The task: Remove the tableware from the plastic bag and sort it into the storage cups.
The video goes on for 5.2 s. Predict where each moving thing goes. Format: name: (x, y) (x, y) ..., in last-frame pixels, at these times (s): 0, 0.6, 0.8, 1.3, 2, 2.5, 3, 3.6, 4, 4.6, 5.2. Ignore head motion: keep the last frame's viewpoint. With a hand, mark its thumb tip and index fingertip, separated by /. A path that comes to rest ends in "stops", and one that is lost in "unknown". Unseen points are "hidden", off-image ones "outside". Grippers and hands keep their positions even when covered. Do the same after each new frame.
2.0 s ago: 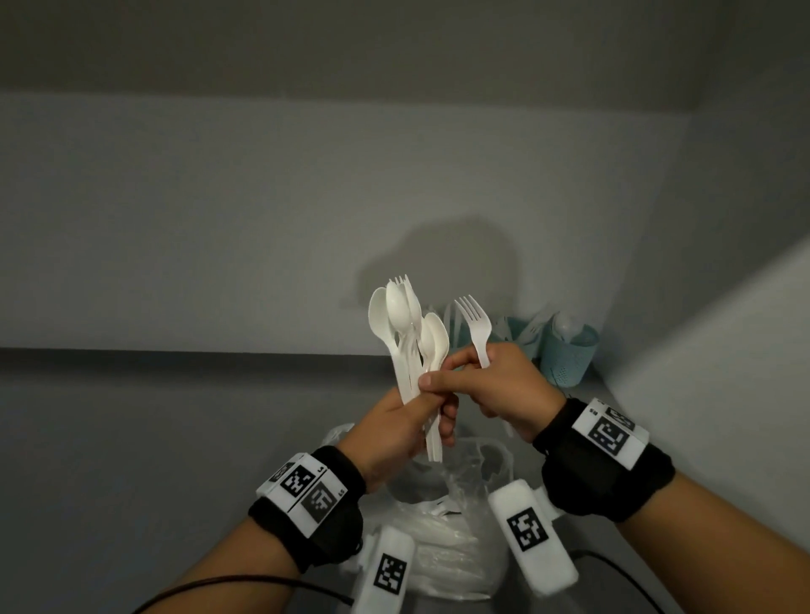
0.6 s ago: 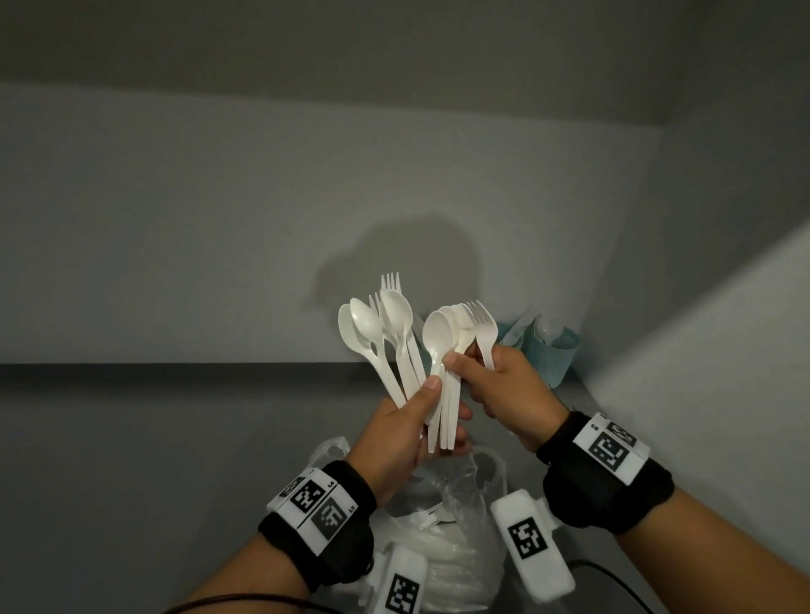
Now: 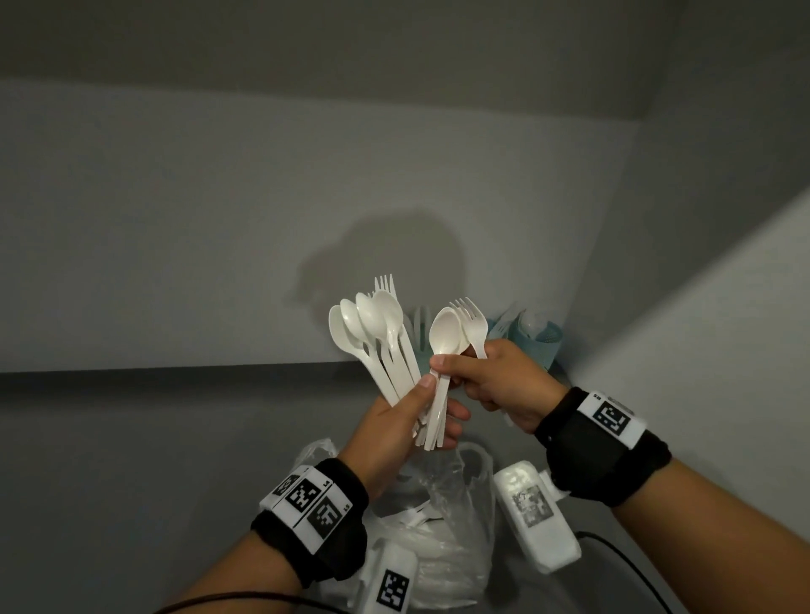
bunch of white plastic spoons and forks: (382, 348) (402, 316) (404, 317) (404, 326) (388, 328) (392, 320) (428, 349) (433, 357) (420, 361) (418, 370) (431, 378)
small bunch of white spoons: (443, 367) (565, 264) (550, 292) (536, 319) hidden hidden hidden hidden hidden hidden hidden
white plastic fork: (478, 342) (580, 264) (562, 292) (553, 297) (496, 300) hidden hidden hidden hidden hidden hidden
small bunch of white forks: hidden hidden hidden hidden hidden hidden hidden hidden (449, 354) (441, 361) (460, 371)
left hand: (430, 374)/(457, 384) (436, 344)/(456, 357) (435, 341)/(453, 353) (435, 346)/(453, 357) (421, 348)/(439, 360) (425, 344)/(443, 358) (458, 424)/(468, 435) (461, 381)/(453, 376) (437, 376)/(442, 375) (433, 375)/(441, 371) (448, 389)/(453, 381)
right hand: (434, 357)/(444, 373) (551, 272)/(560, 289) (543, 298)/(550, 309) (535, 324)/(555, 320) (484, 312)/(494, 330) (465, 294)/(467, 291) (402, 378)/(424, 397) (426, 394)/(423, 399) (425, 397)/(417, 402) (435, 387)/(426, 398) (447, 392)/(419, 396)

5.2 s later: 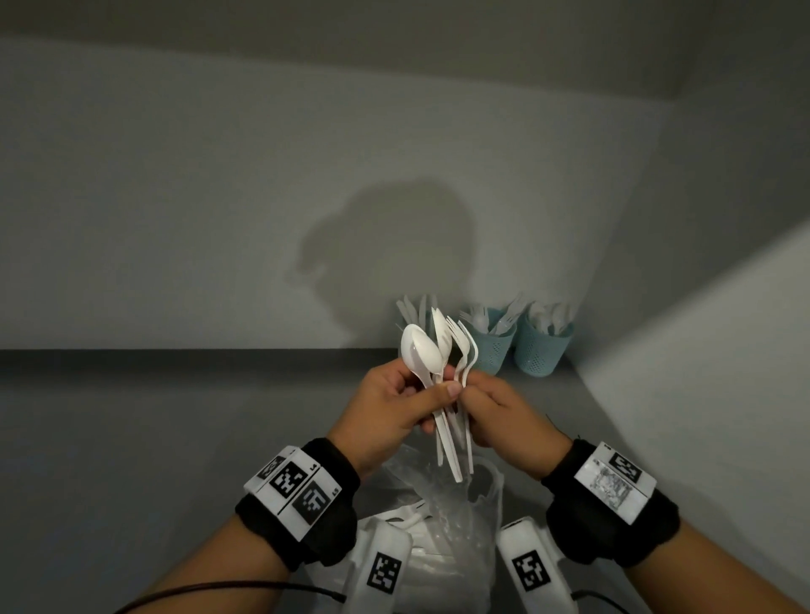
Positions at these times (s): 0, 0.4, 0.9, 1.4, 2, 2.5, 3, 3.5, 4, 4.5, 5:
bunch of white plastic spoons and forks: (434, 373) (434, 376) (432, 368) (412, 343) (404, 329) (400, 332) hidden hidden hidden hidden hidden
small bunch of white forks: (466, 367) (467, 373) (470, 372) (514, 282) (495, 297) (491, 305) hidden hidden hidden hidden hidden
left hand: (452, 387)/(458, 377) (452, 388)/(461, 387) (450, 379)/(455, 381) (427, 342)/(428, 349) (419, 329)/(422, 333) (417, 338)/(416, 340) unknown
right hand: (451, 388)/(421, 391) (446, 387)/(422, 417) (452, 391)/(436, 397) (496, 290)/(497, 294) (480, 321)/(498, 313) (491, 316)/(504, 310) unknown

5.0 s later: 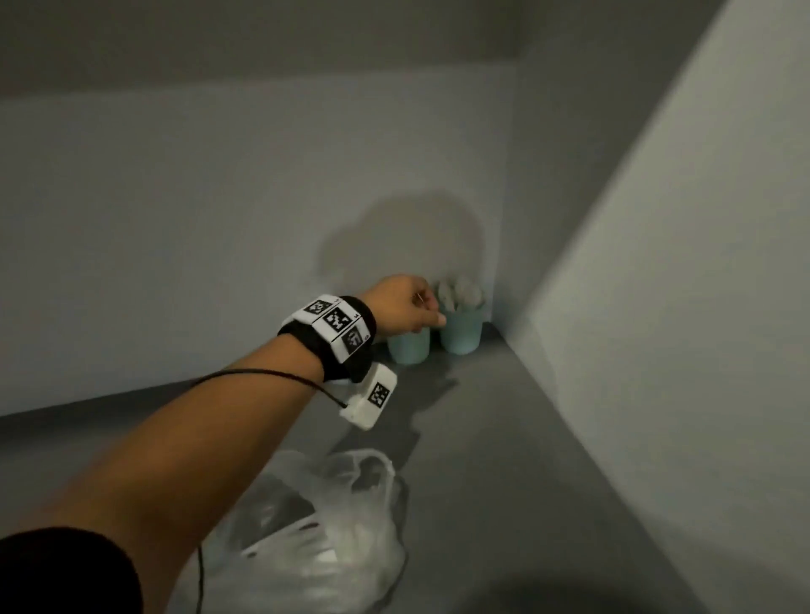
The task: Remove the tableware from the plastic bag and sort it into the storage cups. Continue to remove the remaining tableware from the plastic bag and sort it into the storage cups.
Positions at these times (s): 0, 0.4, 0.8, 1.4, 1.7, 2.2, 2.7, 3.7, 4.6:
clear plastic bag: (316, 534) (290, 553) (261, 573) (289, 558) (298, 575) (314, 561) (322, 553) (310, 487) (335, 503)
large bunch of mixed white cutlery: (310, 555) (310, 555) (310, 555) (310, 555) (310, 555) (327, 557) (335, 553) (186, 418) (252, 437)

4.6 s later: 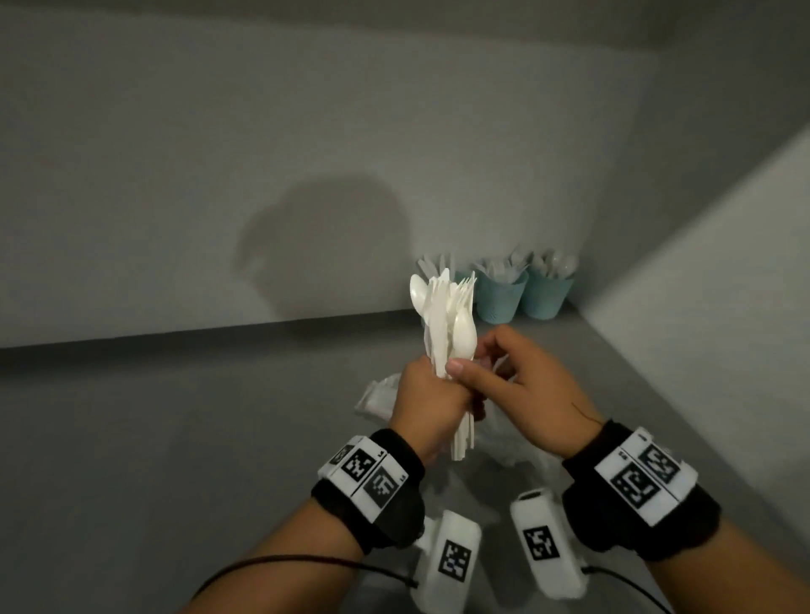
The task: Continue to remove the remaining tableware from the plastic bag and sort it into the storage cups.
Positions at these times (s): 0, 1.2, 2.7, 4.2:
large bunch of mixed white cutlery: (449, 354) (453, 340) (475, 305) (459, 312)
white plastic spoon: (464, 348) (581, 282) (567, 262) (567, 262)
left hand: (482, 372)/(488, 365) (486, 345)/(484, 353) (504, 304)/(502, 312) (489, 325)/(485, 301)
right hand: (451, 365)/(470, 365) (578, 273)/(565, 286) (493, 301)/(505, 308) (477, 294)/(488, 299)

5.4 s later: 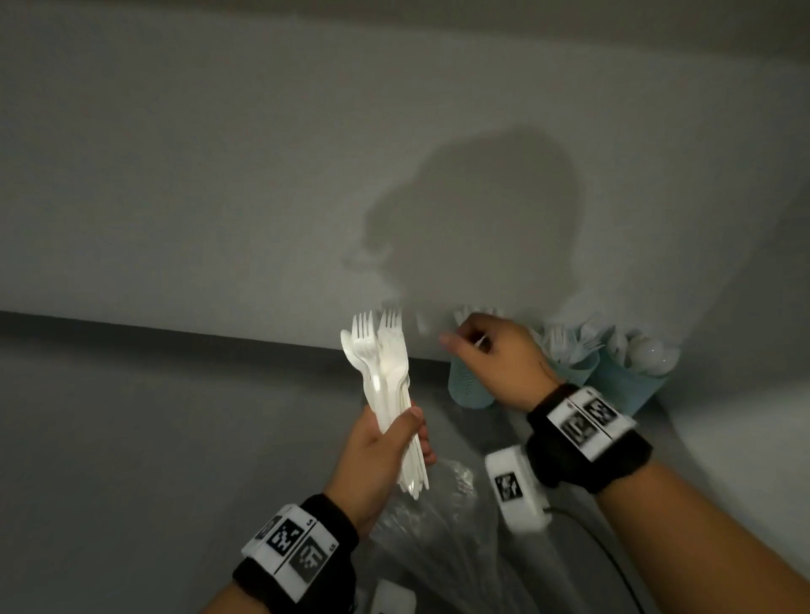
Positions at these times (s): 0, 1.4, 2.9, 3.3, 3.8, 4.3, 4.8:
large bunch of mixed white cutlery: (390, 392) (435, 402) (446, 384) (459, 414) (460, 431) (451, 431) (437, 411)
small bunch of white forks: (386, 361) (511, 395) (561, 353) stops
white plastic fork: hidden (444, 369) (453, 347) (468, 378) (501, 379) (607, 315) (572, 346)
left hand: (417, 409)/(420, 409) (457, 417)/(460, 401) (467, 394)/(472, 386) (486, 427)/(488, 392) (475, 410)/(491, 399) (476, 428)/(480, 434) (460, 412)/(464, 424)
right hand: (445, 335)/(461, 349) (494, 408)/(484, 404) (545, 325)/(565, 326) (459, 386)/(472, 397) (490, 382)/(491, 407) (599, 317)/(592, 332) (578, 352)/(573, 354)

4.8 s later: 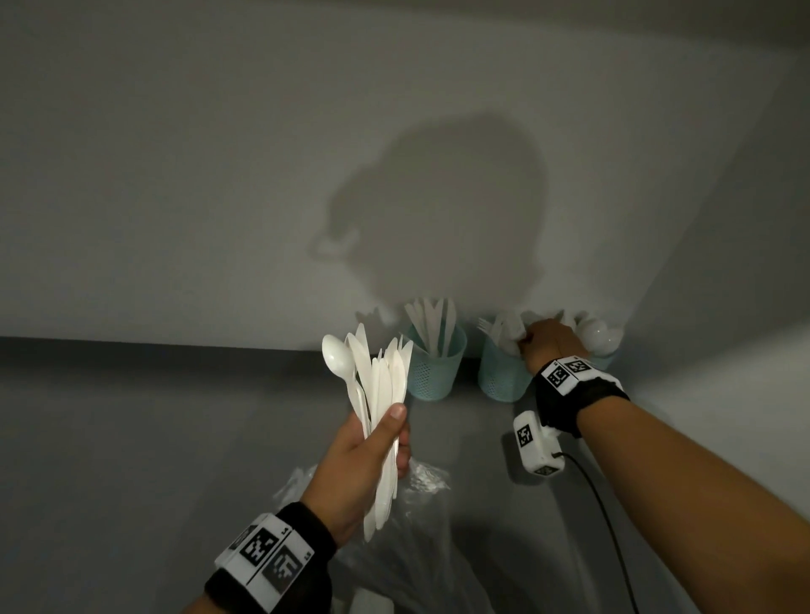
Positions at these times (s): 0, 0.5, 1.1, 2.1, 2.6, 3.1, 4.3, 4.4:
large bunch of mixed white cutlery: (378, 408) (386, 411) (412, 413) (412, 408) (387, 411) (361, 404) (344, 381) (350, 387)
small bunch of white knives: hidden hidden hidden (442, 390) (430, 393) (442, 371) (409, 321) (409, 321)
left hand: (402, 407)/(407, 418) (402, 396)/(425, 403) (412, 422)/(429, 394) (423, 425)/(426, 382) (413, 423)/(418, 385) (383, 416)/(390, 403) (362, 391)/(373, 380) (373, 394)/(385, 379)
right hand: (527, 337)/(523, 339) (382, 463)/(400, 415) (416, 424)/(397, 406) (431, 400)/(418, 386) (425, 398)/(409, 395) (429, 365)/(426, 393) (400, 312)/(415, 314) (368, 351)/(386, 368)

